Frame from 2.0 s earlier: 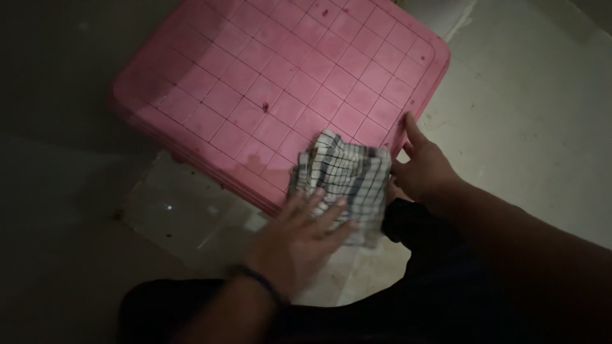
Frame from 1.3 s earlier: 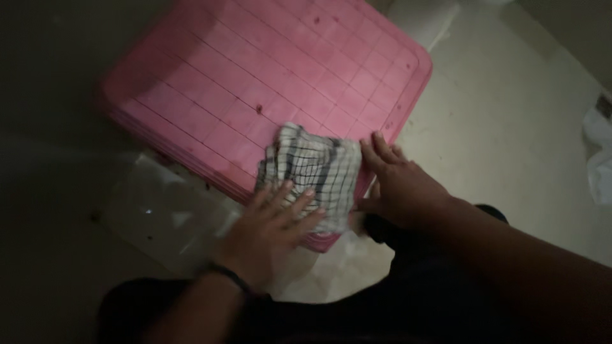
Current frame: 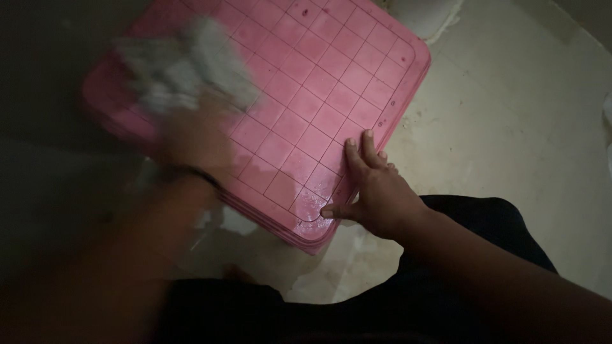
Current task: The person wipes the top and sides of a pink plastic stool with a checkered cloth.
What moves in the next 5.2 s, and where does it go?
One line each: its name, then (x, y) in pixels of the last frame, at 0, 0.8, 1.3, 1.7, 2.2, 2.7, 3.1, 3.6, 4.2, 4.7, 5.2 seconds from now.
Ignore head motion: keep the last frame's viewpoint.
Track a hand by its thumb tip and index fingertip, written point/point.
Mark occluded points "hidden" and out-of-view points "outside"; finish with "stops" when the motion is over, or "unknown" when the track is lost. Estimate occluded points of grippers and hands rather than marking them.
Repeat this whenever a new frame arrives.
checkered cloth: (186, 72) (324, 182) (244, 113) (307, 48) (367, 77) (171, 63) (148, 68) (323, 184) (169, 99) (251, 148) (192, 94)
left hand: (221, 141)/(237, 112) (306, 239)/(332, 212) (248, 169)/(267, 138) (279, 83)/(300, 79) (338, 108)/(363, 97) (207, 128)/(216, 97) (157, 133)/(179, 101) (305, 243)/(327, 221) (160, 159)/(191, 128) (209, 196)/(242, 173) (216, 146)/(222, 126)
right hand: (323, 219)/(350, 136) (363, 170)/(376, 124) (379, 176)/(374, 127) (377, 183)/(365, 129) (364, 191)/(372, 129) (325, 188)/(378, 126) (331, 191)/(378, 131) (375, 179)/(367, 126) (372, 186)/(362, 131) (319, 213)/(364, 127) (318, 210)/(367, 128)

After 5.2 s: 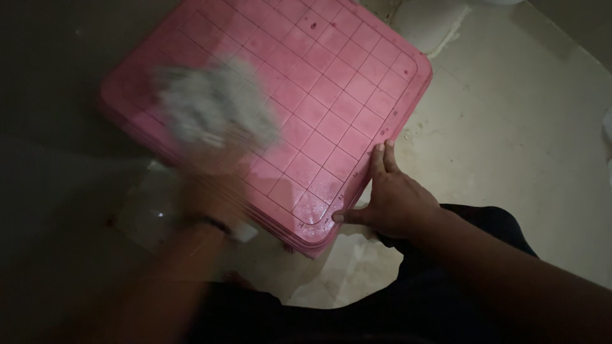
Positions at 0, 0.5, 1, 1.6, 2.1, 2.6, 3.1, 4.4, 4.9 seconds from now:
checkered cloth: (215, 107) (336, 156) (366, 121) (355, 142) (336, 182) (392, 120) (404, 71) outside outside
left hand: (236, 158)/(242, 139) (292, 194)/(288, 152) (280, 195)/(235, 134) (288, 181)/(242, 124) (318, 157)/(295, 184) outside outside outside outside
right hand: (336, 225)/(385, 144) (335, 213)/(334, 161) (367, 157)/(374, 128) (372, 173)/(369, 145) (417, 132)/(391, 151) outside outside unknown

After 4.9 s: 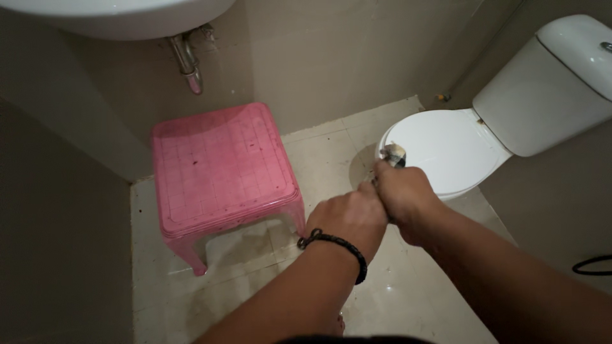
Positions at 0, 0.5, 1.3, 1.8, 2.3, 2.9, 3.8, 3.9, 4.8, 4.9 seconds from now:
checkered cloth: (389, 164) (356, 199) (333, 208) (309, 194) (296, 187) (270, 173) stops
left hand: (368, 215)/(358, 203) (332, 174)/(340, 182) (305, 178)/(307, 182) (268, 148)/(272, 156) (248, 137)/(251, 136) (216, 134)/(204, 140) (268, 112)/(263, 118) (269, 115)/(264, 120) (224, 151)/(224, 151) (226, 154)/(227, 154)
right hand: (375, 163)/(373, 183) (371, 179)/(355, 175) (360, 181)/(342, 179) (304, 131)/(295, 144) (288, 127)/(286, 124) (287, 119)/(306, 132) (309, 112)/(310, 126) (307, 113)/(308, 125) (250, 166)/(257, 174) (240, 174)/(249, 178)

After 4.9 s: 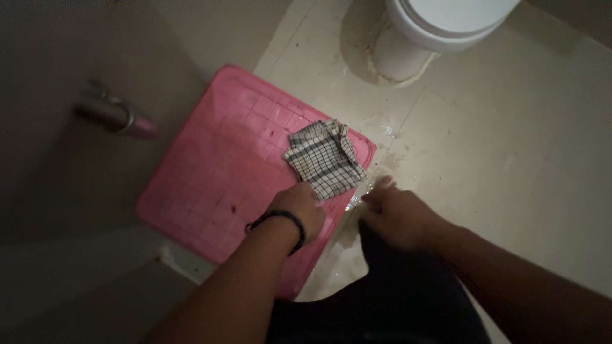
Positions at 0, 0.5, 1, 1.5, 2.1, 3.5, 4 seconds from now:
checkered cloth: (324, 160) (317, 157) (245, 108) (265, 100) (297, 101) (194, 142) (283, 116)
left hand: (324, 207)/(312, 199) (342, 186)/(331, 172) (278, 145)/(269, 115) (281, 129)/(290, 108) (319, 149)/(322, 123) (221, 177)/(214, 152) (263, 161)/(269, 141)
right hand: (365, 212)/(368, 200) (323, 253)/(321, 244) (311, 236)/(314, 225) (321, 211)/(327, 164) (320, 212)/(326, 165) (316, 205)/(340, 159) (325, 197)/(337, 155)

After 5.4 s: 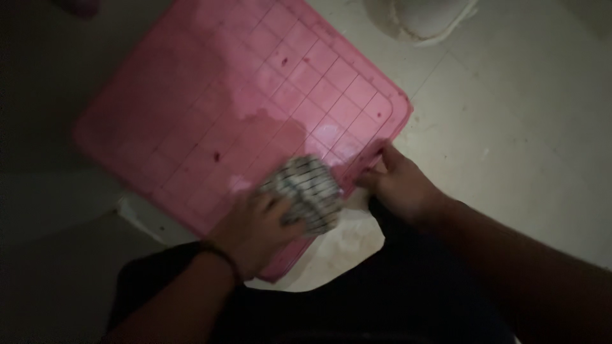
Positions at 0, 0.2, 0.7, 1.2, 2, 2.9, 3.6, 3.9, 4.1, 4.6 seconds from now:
checkered cloth: (303, 194) (291, 204) (314, 218) (73, 128) (377, 209) hidden hidden hidden hidden hidden
left hand: (278, 242)/(305, 226) (272, 255)/(302, 230) (303, 264)/(328, 246) (116, 161)/(88, 137) (342, 213)/(354, 195) unknown
right hand: (358, 180)/(370, 147) (382, 163)/(381, 143) (384, 141)/(377, 144) (347, 164)/(359, 152) (393, 126)/(386, 139) unknown

